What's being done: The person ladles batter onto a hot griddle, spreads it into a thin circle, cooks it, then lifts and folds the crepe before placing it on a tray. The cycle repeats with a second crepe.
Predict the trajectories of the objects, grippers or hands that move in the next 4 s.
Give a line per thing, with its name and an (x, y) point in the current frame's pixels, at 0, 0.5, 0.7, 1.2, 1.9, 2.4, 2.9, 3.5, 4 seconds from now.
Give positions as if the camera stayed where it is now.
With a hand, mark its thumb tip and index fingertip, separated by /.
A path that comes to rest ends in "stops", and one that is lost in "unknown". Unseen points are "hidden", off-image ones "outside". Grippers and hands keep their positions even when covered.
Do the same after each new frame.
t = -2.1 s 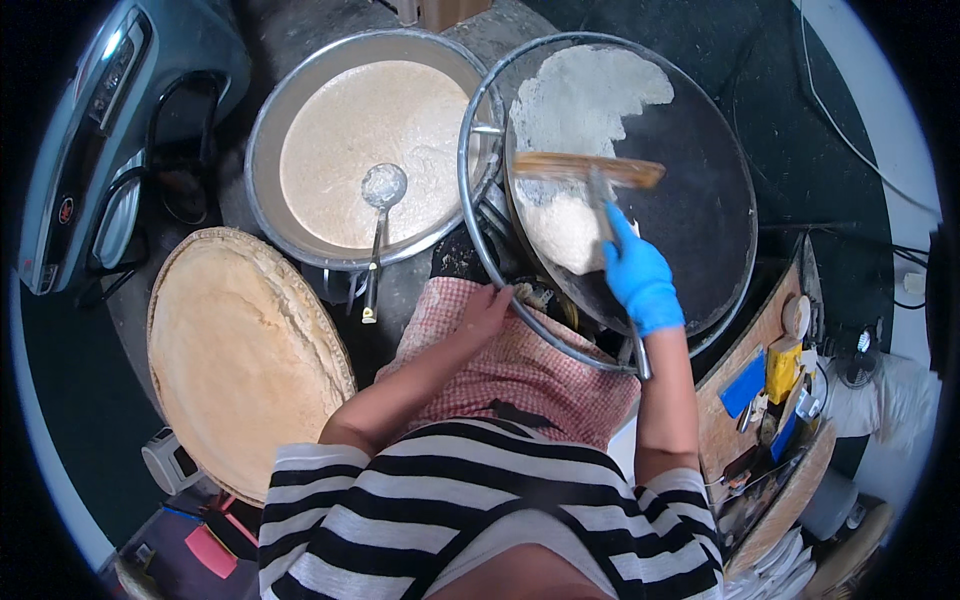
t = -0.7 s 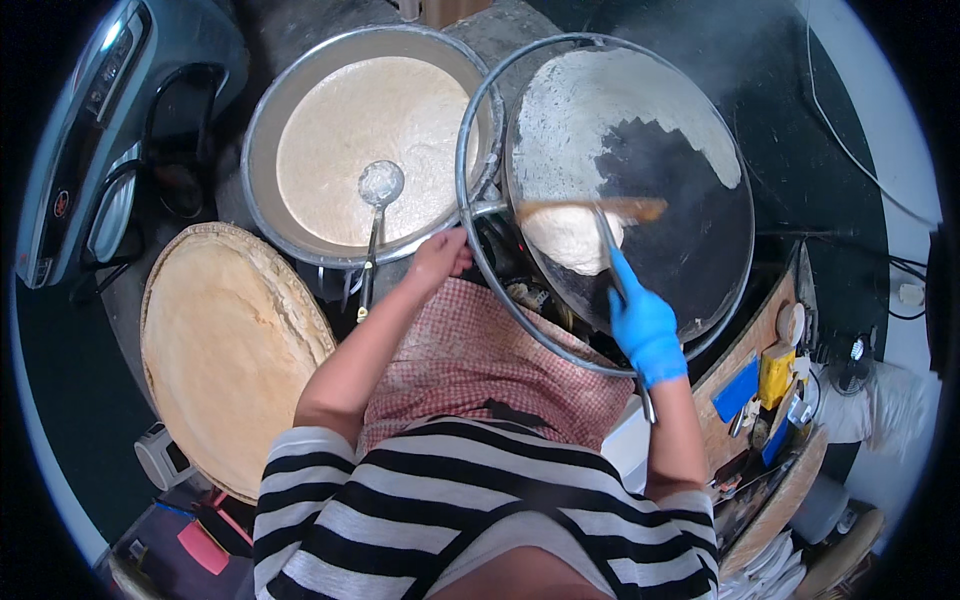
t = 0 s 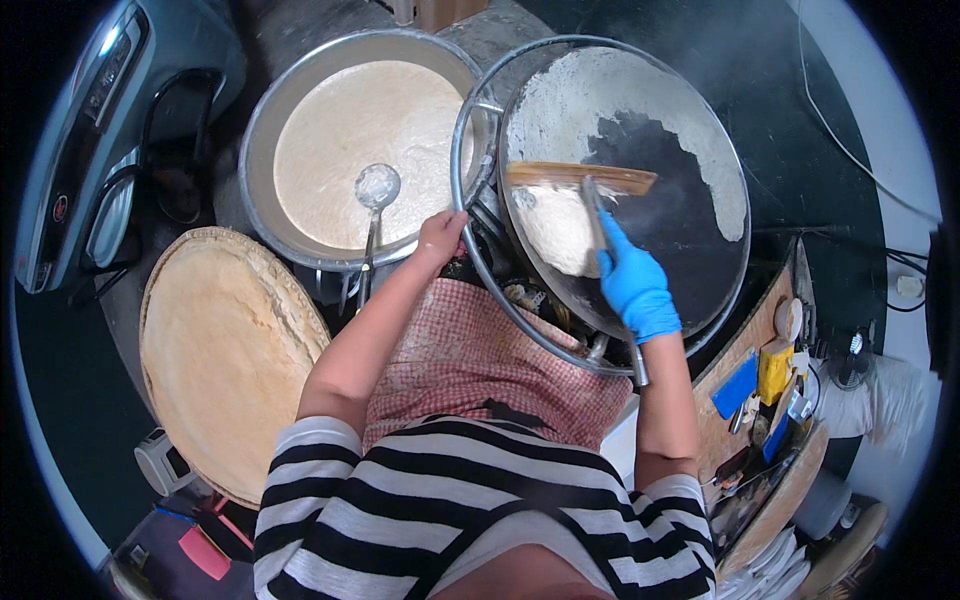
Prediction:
wooden T-shaped batter spreader with metal handle: (590, 189) (584, 203) (618, 222) (591, 182) (617, 221) (604, 205) (585, 158) (632, 164) (641, 156)
left hand: (466, 218)/(468, 232) (491, 274)/(489, 284) (476, 240)/(475, 252) (494, 288)/(495, 295) (472, 269)/(478, 277) (475, 235)/(475, 249) (493, 287)/(494, 287) (448, 223)/(451, 225) (480, 286)/(486, 294)
right hand: (615, 272)/(618, 229) (611, 280)/(610, 236) (622, 276)/(625, 231) (615, 263)/(617, 221) (622, 273)/(623, 226) (620, 275)/(620, 233) (656, 196)/(638, 175) (670, 200)/(662, 178) (671, 210)/(666, 186)

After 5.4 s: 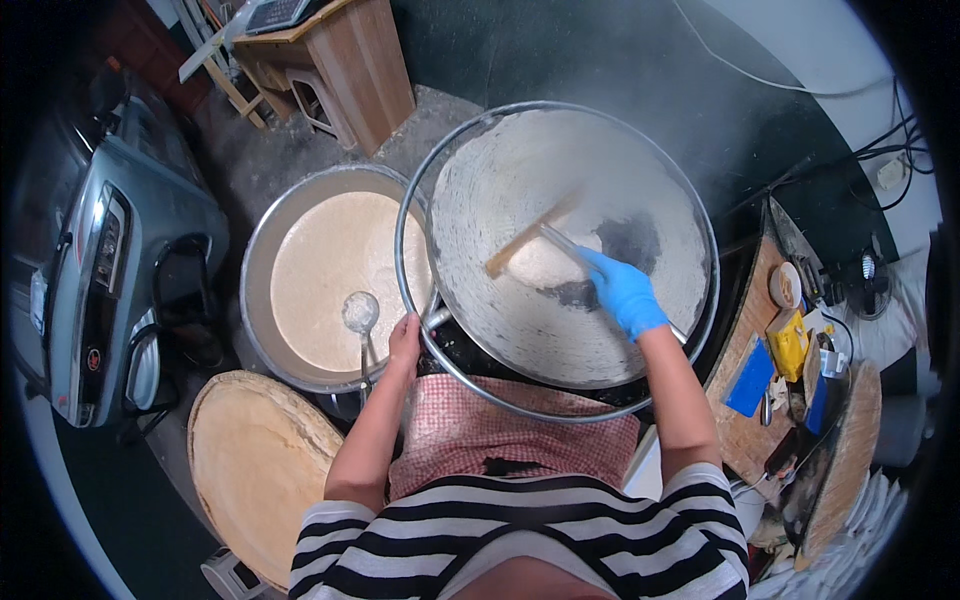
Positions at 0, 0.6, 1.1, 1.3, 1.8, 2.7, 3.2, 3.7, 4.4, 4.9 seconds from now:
wooden T-shaped batter spreader with metal handle: (546, 232) (578, 244) (550, 228) (546, 248) (507, 241) (590, 324) (607, 298) (388, 265) (523, 332) (472, 315)
left hand: (414, 316)/(427, 325) (427, 331)/(435, 337) (466, 375)/(474, 381) (452, 359)/(460, 367) (419, 335)/(420, 333) (481, 385)/(488, 389) (505, 395)/(508, 395) (456, 356)/(456, 366) (552, 387)/(558, 378) (494, 377)/(500, 366)
right hand: (603, 275)/(593, 253) (613, 270)/(604, 250) (602, 273)/(591, 248) (598, 285)/(587, 265) (567, 242)/(557, 231) (597, 381)/(605, 352) (640, 310)/(638, 308) (438, 252)/(457, 254) (549, 400)/(568, 367) (740, 378)/(769, 384)

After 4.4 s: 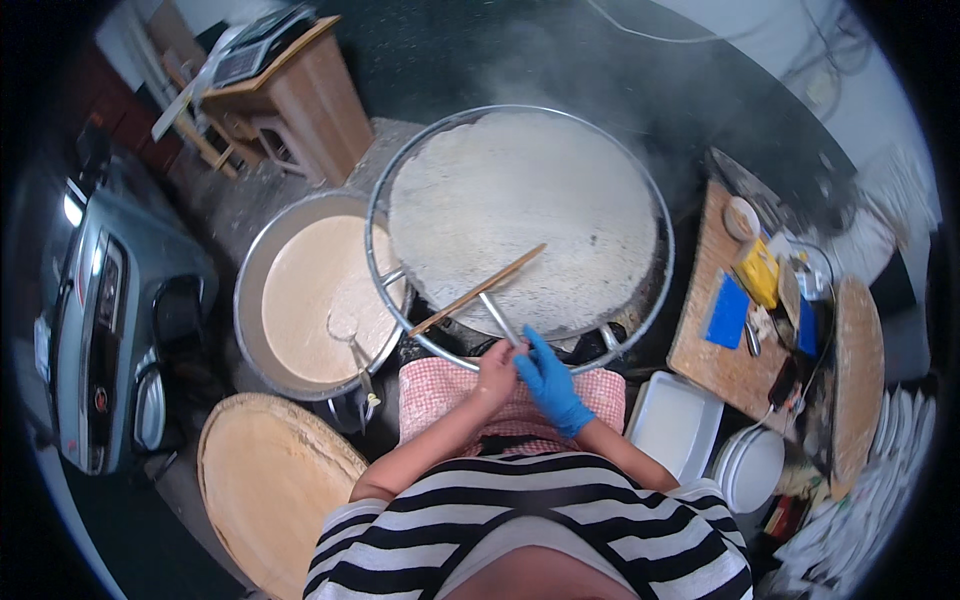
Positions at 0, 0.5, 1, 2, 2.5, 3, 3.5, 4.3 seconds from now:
wooden T-shaped batter spreader with metal handle: (486, 300) (435, 288) (447, 271) (422, 276) (425, 250) (375, 299) (381, 299) (405, 291)
blue flat scraper: (726, 312) (727, 309) (726, 308) (552, 294) (507, 281) (490, 300) (518, 326) (571, 317)
left hand: (523, 346)/(529, 339) (464, 341)/(470, 333) (468, 342)/(478, 330) (420, 331)/(438, 340) (418, 311)/(443, 316) (379, 356)/(402, 356) (385, 355)/(407, 358) (404, 351)/(424, 353)
right hand: (521, 358)/(534, 326) (717, 316)/(750, 317) (729, 308)/(741, 304) (579, 306)/(579, 282) (539, 289)/(533, 282) (524, 311)/(507, 298) (536, 340)/(518, 322) (585, 344)/(579, 322)

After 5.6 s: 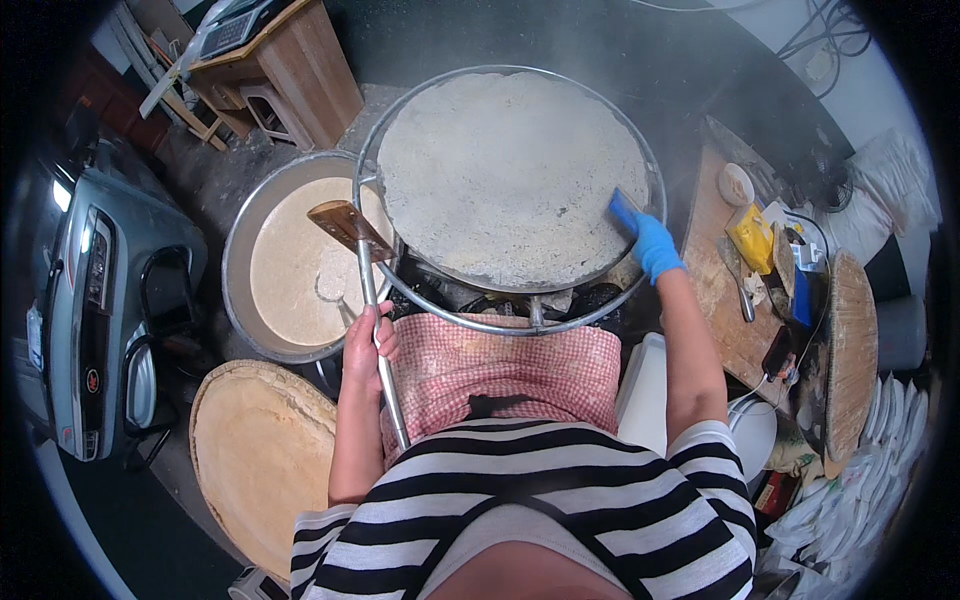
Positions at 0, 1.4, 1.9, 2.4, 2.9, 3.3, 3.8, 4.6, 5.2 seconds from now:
wooden T-shaped batter spreader with metal handle: (363, 246) (353, 255) (346, 261) (336, 268) (346, 265) (365, 257) (364, 255) (343, 267) (351, 263)
blue flat scraper: (624, 214) (581, 267) (501, 229) (516, 260) (575, 278) (585, 287) (537, 286) (543, 254) (460, 289)
left hand: (365, 307)/(389, 306) (362, 312)/(385, 311) (360, 319)/(381, 318) (354, 327)/(373, 324) (357, 321)/(377, 321) (371, 315)/(391, 315) (371, 313)/(392, 313) (357, 325)/(376, 323) (363, 321)/(381, 319)
right hand: (640, 236)/(630, 216) (592, 280)/(584, 260) (530, 239)/(511, 224) (526, 261)/(526, 255) (612, 294)/(593, 273) (600, 306)/(589, 280) (547, 308)/(538, 289) (552, 247)/(566, 236) (493, 300)/(472, 286)

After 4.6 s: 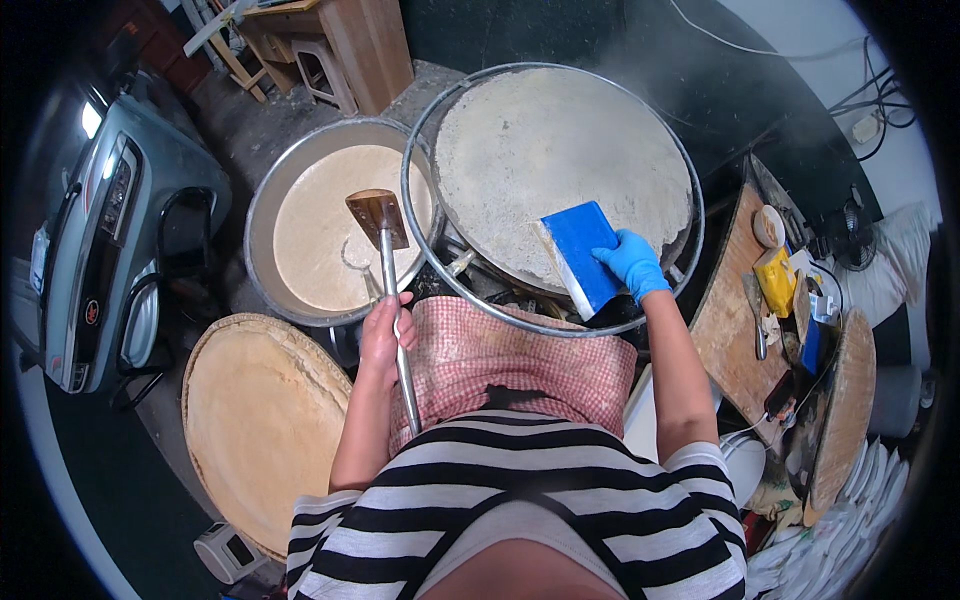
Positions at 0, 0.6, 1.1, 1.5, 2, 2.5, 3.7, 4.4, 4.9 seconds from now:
wooden T-shaped batter spreader with metal handle: (386, 235) (396, 232) (386, 229) (374, 232) (374, 226) (382, 218) (418, 223) (426, 222) (478, 195)
blue flat scraper: (582, 258) (500, 278) (610, 234) (545, 134) (538, 139) (515, 192) (640, 283) (584, 271) (615, 286)
left hand: (391, 296)/(410, 298) (397, 293)/(415, 295) (391, 291)/(409, 294) (384, 291)/(399, 293) (385, 289)/(400, 291) (385, 281)/(402, 284) (411, 288)/(430, 291) (420, 285)/(439, 288) (470, 252)/(485, 249)
right hand: (593, 253)/(607, 245) (529, 295)/(511, 277) (625, 250)/(618, 233) (556, 151)/(547, 138) (547, 157)/(539, 146) (546, 211)/(525, 192) (656, 288)/(666, 281) (591, 294)/(590, 290) (625, 317)/(616, 296)

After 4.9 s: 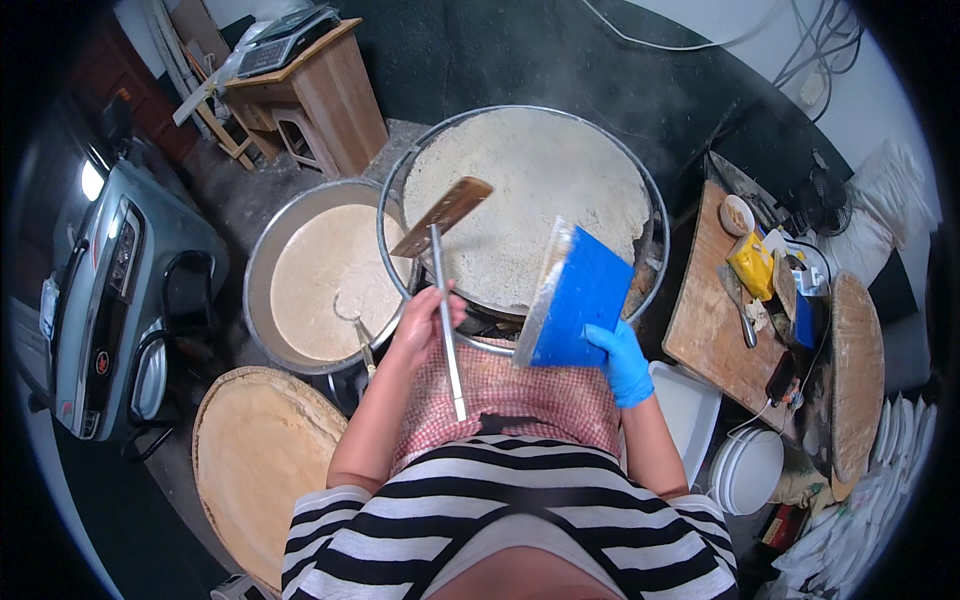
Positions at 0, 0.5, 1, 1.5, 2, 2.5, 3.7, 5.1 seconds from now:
wooden T-shaped batter spreader with metal handle: (437, 234) (648, 281) (673, 391) (669, 407) (665, 423) stops
blue flat scraper: (574, 297) (628, 356) (660, 421) (659, 397) (630, 368) (606, 356) (596, 356) (593, 358)
left hand: (439, 288)/(455, 283) (572, 375)/(578, 367) (484, 369)/(493, 378) (438, 361)/(448, 368) (439, 358)/(447, 361) (441, 355)/(448, 361) (443, 357)/(448, 362) (418, 298)/(422, 303)
right hand: (588, 324)/(579, 308) (635, 382)/(623, 366) (665, 428)/(650, 431) (665, 404)/(648, 394) (622, 378)/(613, 372) (595, 376)/(601, 360) (590, 375)/(597, 359) (585, 380)/(585, 361)

